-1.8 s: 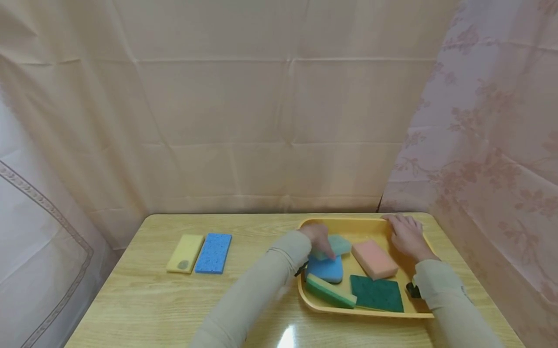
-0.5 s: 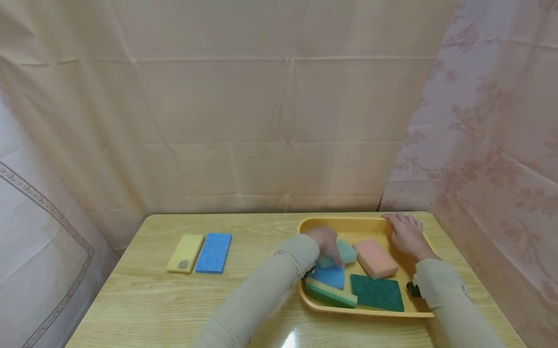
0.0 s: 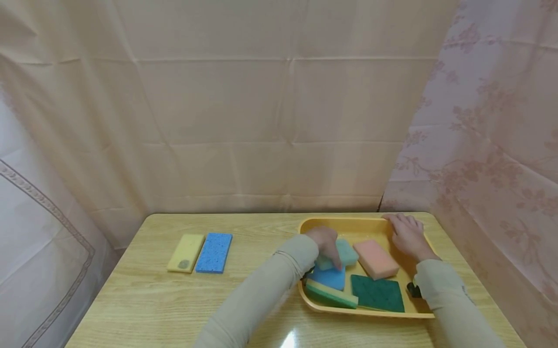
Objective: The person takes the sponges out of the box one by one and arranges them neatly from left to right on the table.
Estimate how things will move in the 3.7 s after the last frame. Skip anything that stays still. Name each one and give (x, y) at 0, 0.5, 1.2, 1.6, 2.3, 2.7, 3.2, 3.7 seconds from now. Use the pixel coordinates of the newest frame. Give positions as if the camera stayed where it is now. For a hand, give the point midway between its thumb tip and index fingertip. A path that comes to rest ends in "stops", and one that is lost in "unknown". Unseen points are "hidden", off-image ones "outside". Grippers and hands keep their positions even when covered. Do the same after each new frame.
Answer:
pale teal sponge: (340, 254) (340, 256) (340, 256) (340, 255) (340, 251) (339, 245) (336, 240) (314, 231)
left hand: (337, 258) (338, 259) (338, 259) (338, 257) (335, 253) (335, 250) (332, 245) (313, 232)

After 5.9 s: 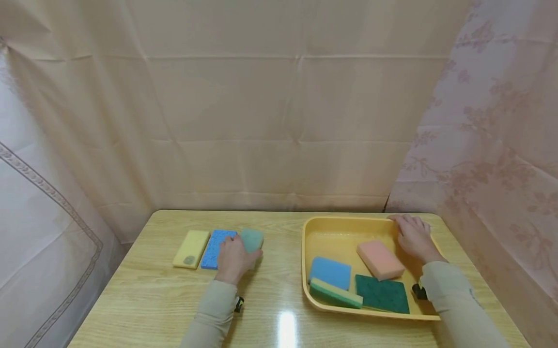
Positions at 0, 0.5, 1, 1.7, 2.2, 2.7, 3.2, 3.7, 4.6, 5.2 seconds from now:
left hand: (252, 246) (253, 246) (254, 249) (253, 246) (252, 246) (251, 244) (261, 235) (284, 239) (321, 255) (345, 276)

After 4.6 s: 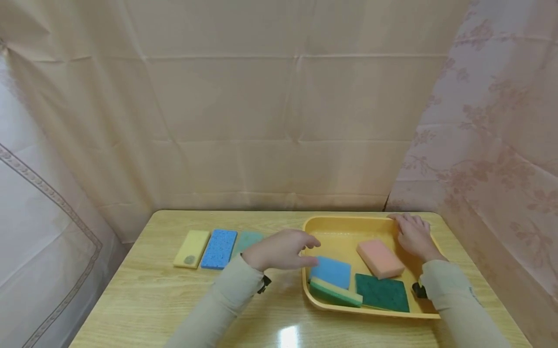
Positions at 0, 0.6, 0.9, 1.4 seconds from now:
left hand: (321, 254) (344, 275) (352, 277) (337, 272)

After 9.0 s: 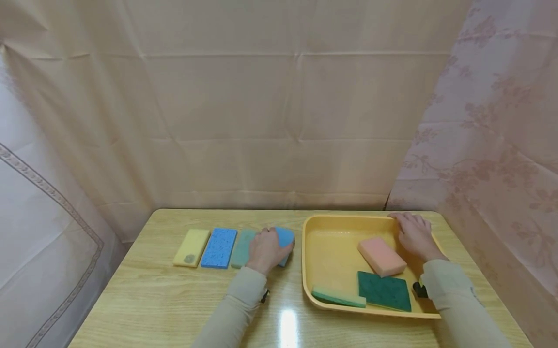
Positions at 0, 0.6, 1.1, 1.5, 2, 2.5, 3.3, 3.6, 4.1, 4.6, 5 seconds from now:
left hand: (285, 240) (284, 243) (286, 241) (284, 241) (284, 244) (290, 235) (322, 238) (334, 244) (356, 272) (355, 279) (352, 282)

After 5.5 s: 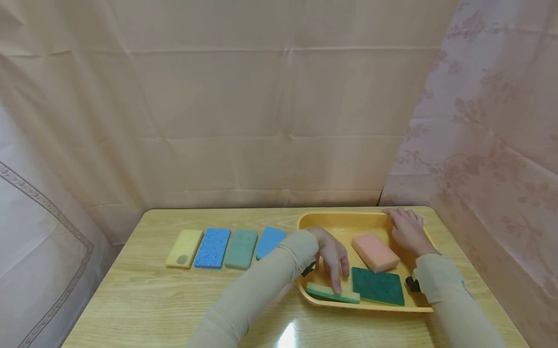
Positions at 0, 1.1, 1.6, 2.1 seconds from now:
yellow sponge with green scouring side: (332, 294) (332, 293) (341, 276) (343, 272)
left hand: (344, 284) (339, 298) (339, 281) (332, 270)

